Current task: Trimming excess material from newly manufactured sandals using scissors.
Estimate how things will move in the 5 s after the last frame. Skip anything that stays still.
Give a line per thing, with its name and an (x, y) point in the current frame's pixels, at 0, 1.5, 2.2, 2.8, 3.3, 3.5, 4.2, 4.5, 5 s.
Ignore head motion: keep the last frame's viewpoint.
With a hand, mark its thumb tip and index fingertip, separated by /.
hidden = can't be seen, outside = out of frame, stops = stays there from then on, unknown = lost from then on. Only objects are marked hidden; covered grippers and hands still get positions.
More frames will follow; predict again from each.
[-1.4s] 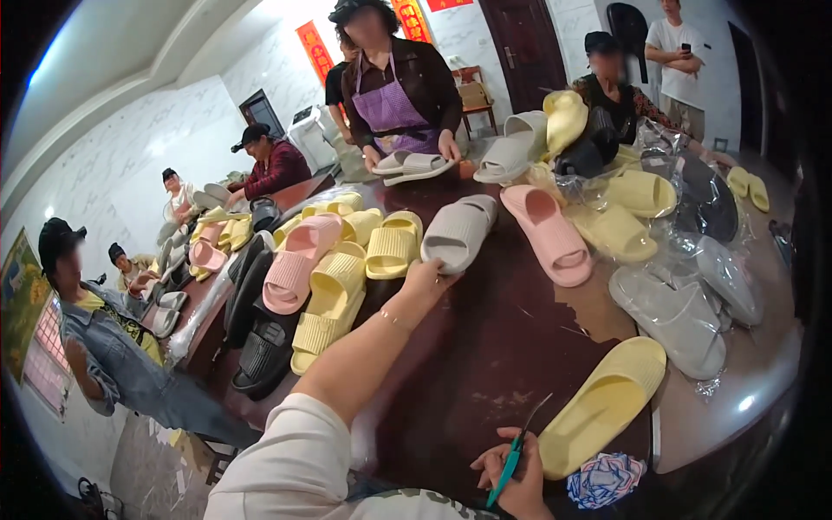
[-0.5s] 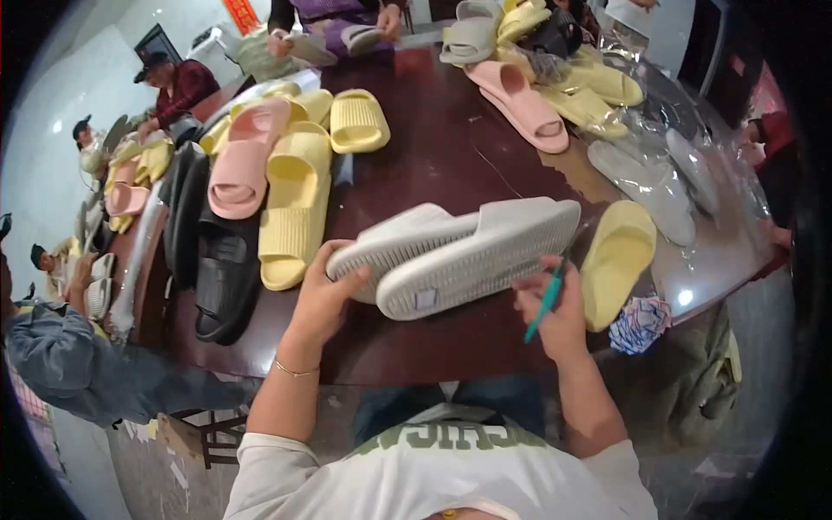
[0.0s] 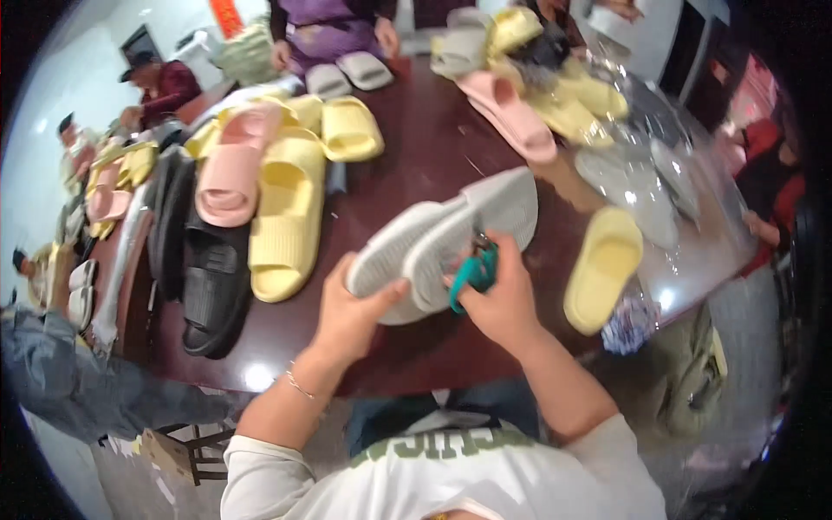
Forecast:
teal-handled scissors: (477, 264) (665, 289) (621, 309) (465, 299) (529, 271) (525, 261) (535, 250) (543, 256) (665, 298)
light grey sandal: (474, 235) (466, 207) (508, 230) (474, 253) (486, 229) stops
light grey sandal: (397, 253) (370, 235) (403, 236) (401, 293) (341, 261) (390, 273) (448, 321) (429, 306) (406, 259)
blue-edged white sticker: hidden hidden hidden hidden (411, 214) (470, 226) (502, 249) (513, 258) hidden
left hand: (404, 284)/(390, 259) (351, 254)/(349, 236) (358, 283)/(346, 254) (350, 341)/(352, 336) (256, 327)/(247, 303) (306, 340)/(294, 306) (392, 413)/(381, 375) (365, 380)/(347, 342) (315, 322)/(318, 299)
right hand: (454, 280)/(479, 239) (642, 282)/(672, 257) (606, 299)/(627, 281) (464, 314)/(467, 278) (505, 260)/(528, 237) (497, 255)/(527, 236) (518, 265)/(546, 235) (517, 263)/(540, 235) (656, 318)/(671, 286)

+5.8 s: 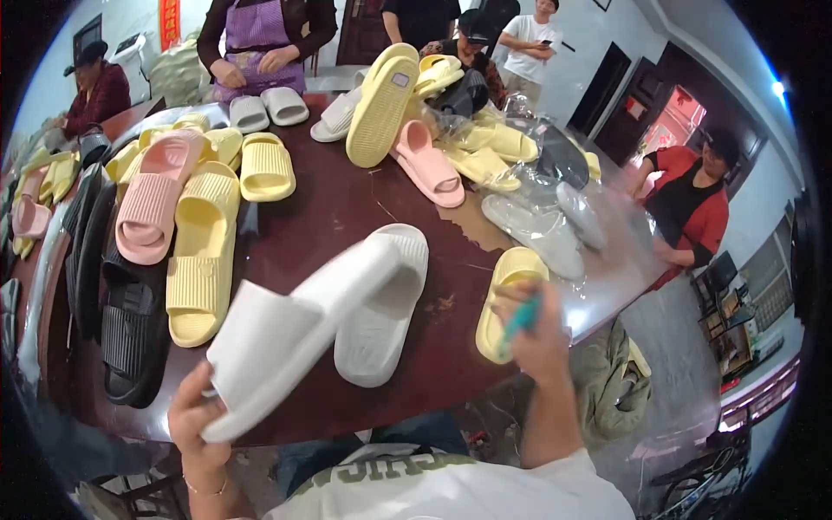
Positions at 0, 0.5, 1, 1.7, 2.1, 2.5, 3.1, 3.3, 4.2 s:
teal-handled scissors: (523, 316) (405, 258) (410, 279) (426, 290) (428, 301) (389, 331) (362, 349) (360, 360) (415, 171)
light grey sandal: (382, 308) (369, 308) (362, 314) (362, 294) (114, 223) (84, 232) stops
light grey sandal: (296, 335) (296, 387) (304, 367) (313, 377) (117, 331) (78, 304) stops
pink sandal: (434, 173) (434, 173) (434, 173) (434, 173) (434, 173) (434, 173) (434, 173) (434, 173) (424, 187)
left hand: (235, 421)/(215, 410) (284, 455)/(292, 462) (278, 436)/(287, 413) (291, 396)/(268, 344) (124, 354)/(109, 331) (73, 335)/(71, 312) (93, 303)/(82, 283) (83, 293)/(68, 271) (152, 368)/(113, 330)
right hand: (500, 312)/(519, 285) (391, 270)/(407, 247) (393, 289)/(408, 270) (412, 280)/(428, 264) (400, 301)/(414, 283) (365, 331)/(378, 311) (344, 349)/(349, 328) (341, 365)/(346, 343) (419, 177)/(423, 166)

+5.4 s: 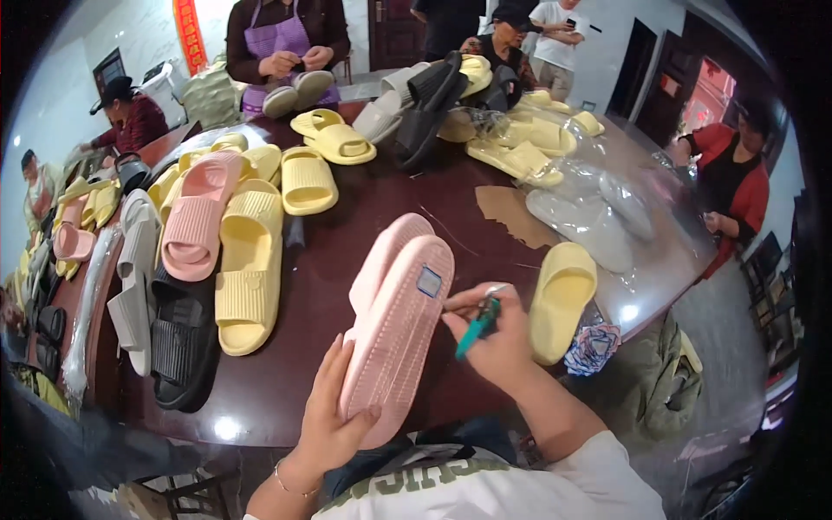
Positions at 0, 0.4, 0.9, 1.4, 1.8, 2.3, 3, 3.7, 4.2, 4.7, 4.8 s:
teal-handled scissors: (480, 322) (475, 298) (469, 298) (499, 283) (608, 307) (591, 345) (629, 292) (469, 369) (490, 308) (484, 317) (483, 316)
pink sandal: (397, 341) (418, 348) (424, 352) (402, 347) (353, 329) (371, 332) (331, 330) (346, 292) stops
pink sandal: (383, 266) (411, 283) (415, 289) (407, 271) (399, 264) (389, 256) (522, 223) (386, 289) (418, 363) stops
blue-edged white sticker: (429, 281) (459, 284) (459, 290) (458, 295) (588, 308) hidden hidden hidden hidden hidden hidden
blue-edged white sticker: hidden hidden hidden hidden hidden hidden (457, 195) (397, 210) (471, 300) (503, 316) (509, 319)
left hand: (373, 408)/(349, 344) (398, 419)/(384, 362) (417, 423)/(413, 372) (360, 402)/(352, 348) (319, 391)/(298, 340) (313, 387)/(300, 356) (283, 385)/(282, 375) (377, 384)/(338, 336) (366, 429)/(365, 401) (383, 450)/(388, 430) (381, 449)/(385, 428)
right hand: (447, 314)/(469, 293) (453, 305)/(478, 280) (461, 311)/(477, 283) (468, 299)/(484, 273) (589, 319)/(603, 288) (588, 363)/(596, 334) (592, 284)/(604, 272) (441, 379)/(453, 360) (464, 322)/(486, 299) (472, 331)/(494, 303) (473, 330)/(492, 302)

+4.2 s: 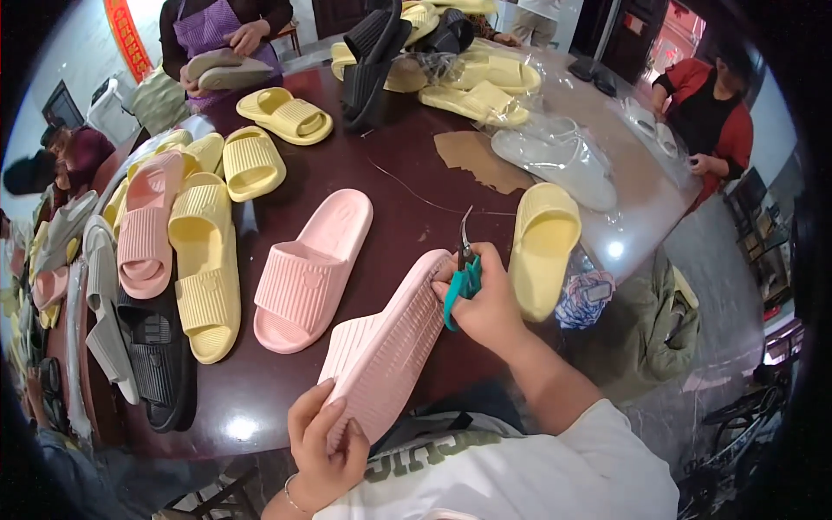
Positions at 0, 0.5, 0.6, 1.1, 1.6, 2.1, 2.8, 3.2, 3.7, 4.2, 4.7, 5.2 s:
teal-handled scissors: (464, 270) (458, 281) (457, 280) (569, 289) (589, 287) (487, 373) (449, 341) (465, 313) (490, 288) (600, 247) (596, 254) (540, 272)
pink sandal: (312, 270) (312, 270) (312, 270) (312, 270) (312, 270) (312, 270) (294, 271) (313, 267) (312, 271) (303, 270) (333, 316) (313, 327)
pink sandal: (387, 348) (392, 355) (390, 354) (361, 341) (366, 334) (351, 279) (375, 248) (384, 238) (412, 229) (464, 242) (480, 284) (452, 286)
blue-edged white sticker: (438, 266) (477, 280) (485, 283) (521, 296) hidden hidden hidden hidden hidden hidden hidden hidden
left hand: (348, 425)/(337, 399) (370, 444)/(368, 426) (368, 443)/(364, 424) (301, 402)/(281, 379) (310, 401)/(287, 386) (396, 393)/(397, 382) (336, 361)/(319, 303) (319, 342)/(266, 264) (288, 319)/(245, 260) (238, 303)/(227, 277) (265, 327)/(262, 298) (249, 339)/(261, 302)
right hand: (437, 289)/(458, 260) (447, 299)/(466, 264) (447, 298)/(464, 263) (538, 298)/(556, 257) (597, 304)/(597, 276) (454, 401)/(465, 330) (428, 347)/(444, 297) (431, 322)/(451, 279) (461, 279)/(484, 256) (583, 237)/(596, 216) (597, 239)/(578, 200) (531, 257)/(529, 217)

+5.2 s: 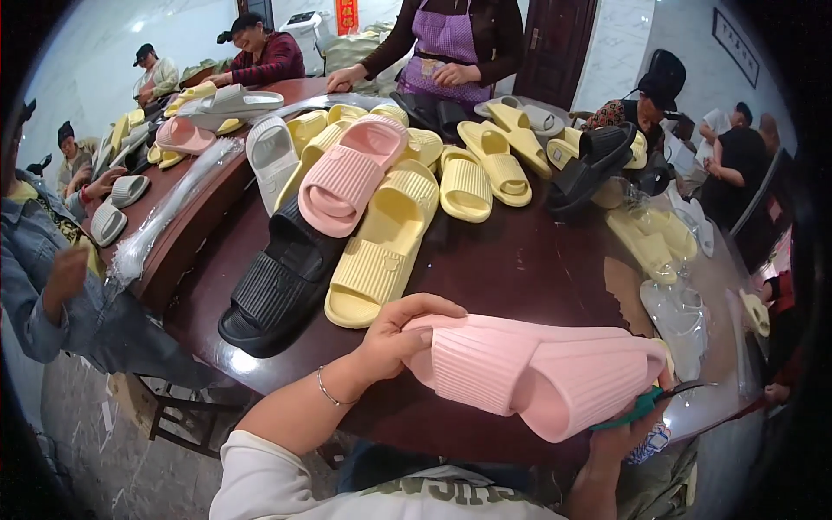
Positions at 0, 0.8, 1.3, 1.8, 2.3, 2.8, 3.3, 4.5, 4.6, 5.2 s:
teal-handled scissors: (643, 404) (547, 397) (569, 389) (541, 387) (541, 400) (554, 417) (572, 417) (564, 406) (558, 409) (604, 394)
pink sandal: (491, 360) (404, 399) (430, 392) (221, 202) (233, 216) (235, 237) stops
pink sandal: (585, 385) (456, 456) (482, 452) (242, 162) (224, 187) (234, 205) stops
black sandal: (582, 182) (582, 182) (582, 182) (582, 182) (582, 182) (582, 182) (583, 170) (512, 400) (512, 399) (501, 404)
black sandal: (605, 147) (605, 147) (605, 147) (605, 147) (605, 147) (605, 147) (585, 139) (604, 345) (605, 345) (603, 352)
blue-edged white sticker: hidden hidden hidden hidden hidden hidden (609, 152) (567, 379) (568, 378) (571, 395)
left hand: (434, 338)/(458, 315) (273, 324)/(280, 315) (362, 413)/(355, 364) (182, 305)/(188, 288) (210, 272)/(210, 270) (538, 256)/(544, 200) (559, 200)/(543, 172) (447, 429)/(433, 375) (448, 427)/(435, 375) (429, 427)/(424, 374)
right hand: (647, 390)/(657, 362) (524, 398)/(540, 380) (549, 386)/(560, 363) (538, 409)/(558, 373) (533, 414)/(553, 385) (537, 422)/(564, 398) (553, 421)/(571, 394) (567, 407)/(579, 389) (567, 407)/(575, 391) (575, 404)/(598, 377)

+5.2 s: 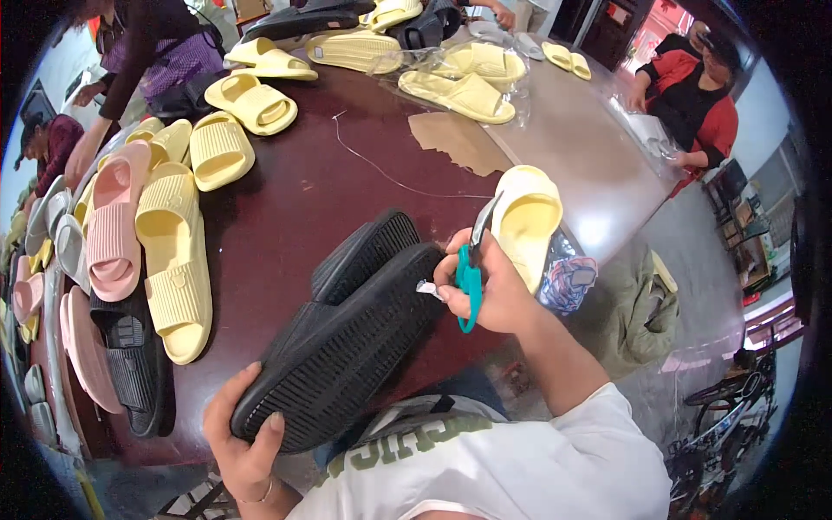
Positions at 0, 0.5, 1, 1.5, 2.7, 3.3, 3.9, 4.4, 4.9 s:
teal-handled scissors: (471, 266) (593, 260) (578, 267) (540, 245) (409, 331) (368, 374) (568, 270) (586, 268) (570, 259)
black sandal: (341, 351) (334, 338) (345, 342) (363, 362) (285, 283) stops
black sandal: (360, 257) (368, 243) (386, 231) (396, 285) (313, 313) (332, 300) (351, 297) (390, 288) (418, 324)
blue-edged white sticker: hidden hidden hidden hidden (337, 325) (342, 326) (510, 271) hidden hidden
left hand: (280, 420)/(246, 370) (269, 415)/(234, 364) (264, 426)/(226, 391) (266, 417)/(237, 389) (326, 375)/(315, 337) (344, 381)/(324, 345) (328, 383)/(314, 355) (324, 383)/(317, 355) (343, 400)/(339, 380)
right hand: (443, 294)/(449, 252) (585, 280)/(598, 244) (558, 286)/(576, 245) (491, 266)/(523, 212) (376, 332)/(386, 300) (376, 353)/(359, 350) (526, 285)/(549, 242) (576, 287)/(589, 256) (550, 257)/(553, 229)

